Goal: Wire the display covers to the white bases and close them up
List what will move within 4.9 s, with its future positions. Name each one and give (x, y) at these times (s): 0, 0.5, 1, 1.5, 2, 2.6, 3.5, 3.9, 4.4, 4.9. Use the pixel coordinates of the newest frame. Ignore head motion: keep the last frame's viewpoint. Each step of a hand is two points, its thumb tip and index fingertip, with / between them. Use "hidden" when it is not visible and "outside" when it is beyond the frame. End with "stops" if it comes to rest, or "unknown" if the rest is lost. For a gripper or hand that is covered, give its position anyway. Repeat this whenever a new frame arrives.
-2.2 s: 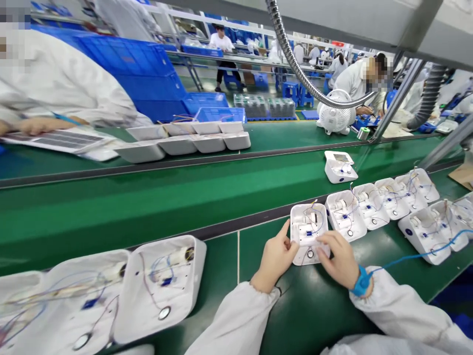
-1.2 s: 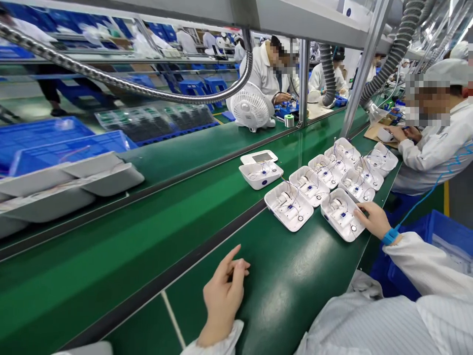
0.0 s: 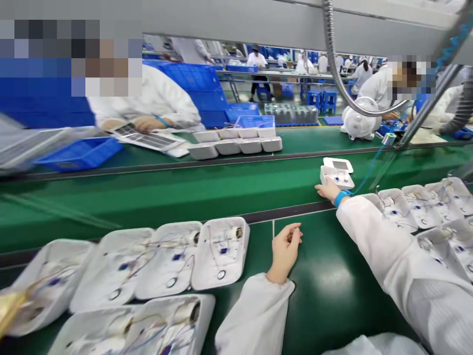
white base with wires: (355, 198) (325, 258) (315, 256) stops
white display cover with circuit board: (338, 165) (338, 165) (326, 165) (310, 166) (298, 190) (275, 239) (299, 246) stops
left hand: (299, 229)/(301, 226) (295, 228)/(299, 226) (318, 240)/(320, 240) (299, 221)/(303, 218) unknown

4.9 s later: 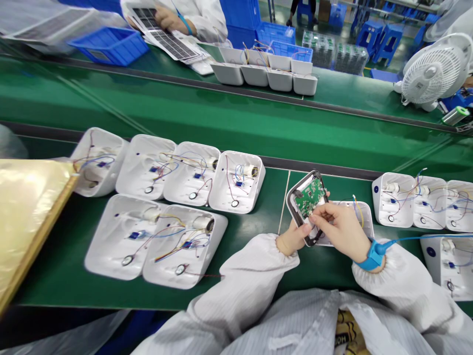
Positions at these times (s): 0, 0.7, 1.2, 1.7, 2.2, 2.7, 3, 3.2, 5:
white display cover with circuit board: (307, 205) (308, 204) (307, 204) (311, 211) (309, 205) (310, 206) (309, 208) (311, 209) (316, 213)
left hand: (307, 225)/(321, 203) (308, 224)/(323, 202) (308, 224)/(325, 208) (308, 225)/(319, 208) (309, 222)/(330, 198) (306, 221)/(323, 201) (305, 224)/(323, 208) (306, 224)/(326, 206) (305, 227)/(323, 215)
right hand: (311, 216)/(311, 223) (314, 214)/(312, 218) (312, 214)/(311, 220) (312, 208)/(304, 191) (341, 209)/(341, 206) (340, 198)/(333, 196) (337, 199)/(337, 203) (336, 200)/(339, 206) (327, 213)/(330, 181)

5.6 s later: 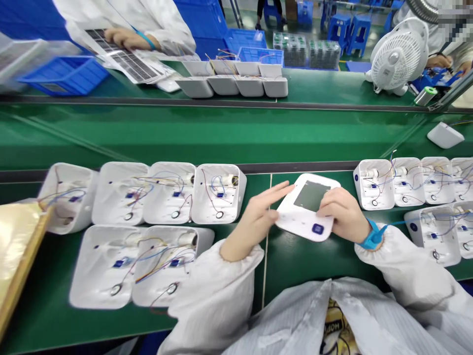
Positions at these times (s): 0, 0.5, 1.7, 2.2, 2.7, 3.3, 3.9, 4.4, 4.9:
white base with wires: (325, 219) (325, 219) (325, 219) (325, 219) (325, 219) (325, 219) (334, 225) (330, 222) (323, 216)
white display cover with circuit board: (308, 206) (300, 196) (304, 194) hidden hidden (313, 200) (325, 216) (329, 218) (321, 211)
left hand: (286, 221)/(298, 190) (314, 229)/(299, 181) (301, 218)/(310, 189) unknown
right hand: (316, 215)/(317, 219) (320, 193)/(321, 185) (314, 195)/(318, 201) (313, 196)/(317, 201) (312, 218)/(316, 216) (321, 215)/(320, 218) (327, 205)/(323, 199) (348, 204)/(347, 219) (334, 224)/(337, 201)

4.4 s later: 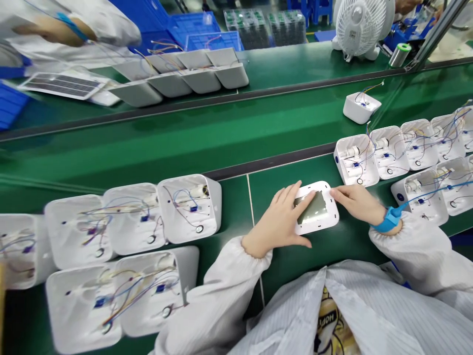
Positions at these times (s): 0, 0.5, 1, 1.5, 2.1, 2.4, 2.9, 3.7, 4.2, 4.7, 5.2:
white base with wires: (314, 211) (307, 208) (299, 217) (306, 213) (296, 222) (290, 219) (292, 217) (284, 223) (314, 125) (316, 101) (312, 102)
white display cover with circuit board: (313, 207) (304, 203) (298, 213) (306, 209) (295, 218) (289, 214) (292, 212) (282, 227) (313, 121) (315, 94) (313, 93)
white base with wires: (361, 107) (361, 107) (361, 107) (361, 107) (361, 107) (361, 107) (361, 107) (361, 107) (361, 107) (361, 107) (253, 119)
left hand: (313, 248)/(315, 192) (324, 230)/(291, 195) (289, 177)/(273, 162) (293, 183)/(282, 174) (323, 234)/(299, 186) (323, 234)/(305, 188) (320, 234)/(305, 194) (309, 226)/(290, 196) (297, 207)/(280, 181) (297, 208)/(294, 192) (295, 208)/(294, 192)
right hand: (328, 189)/(332, 204) (319, 212)/(320, 188) (316, 211)/(314, 187) (309, 178)/(312, 182) (307, 216)/(297, 187) (303, 240)/(277, 209) (293, 233)/(274, 204) (303, 195)/(300, 172) (350, 105)/(359, 95) (318, 87)/(324, 83) (277, 134)/(280, 128)

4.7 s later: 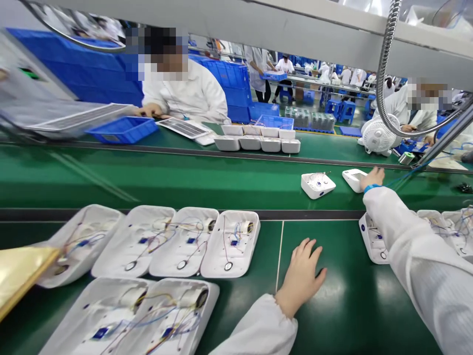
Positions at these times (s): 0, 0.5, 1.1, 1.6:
white base with wires: (318, 185) (315, 184) (354, 229) (346, 224)
left hand: (321, 269)/(321, 249) (320, 268)/(321, 250) (317, 252)/(313, 242) (335, 247)/(328, 242)
right hand: (353, 170)/(356, 168) (315, 194)/(317, 190) (329, 235)/(333, 237) (334, 213)/(328, 218)

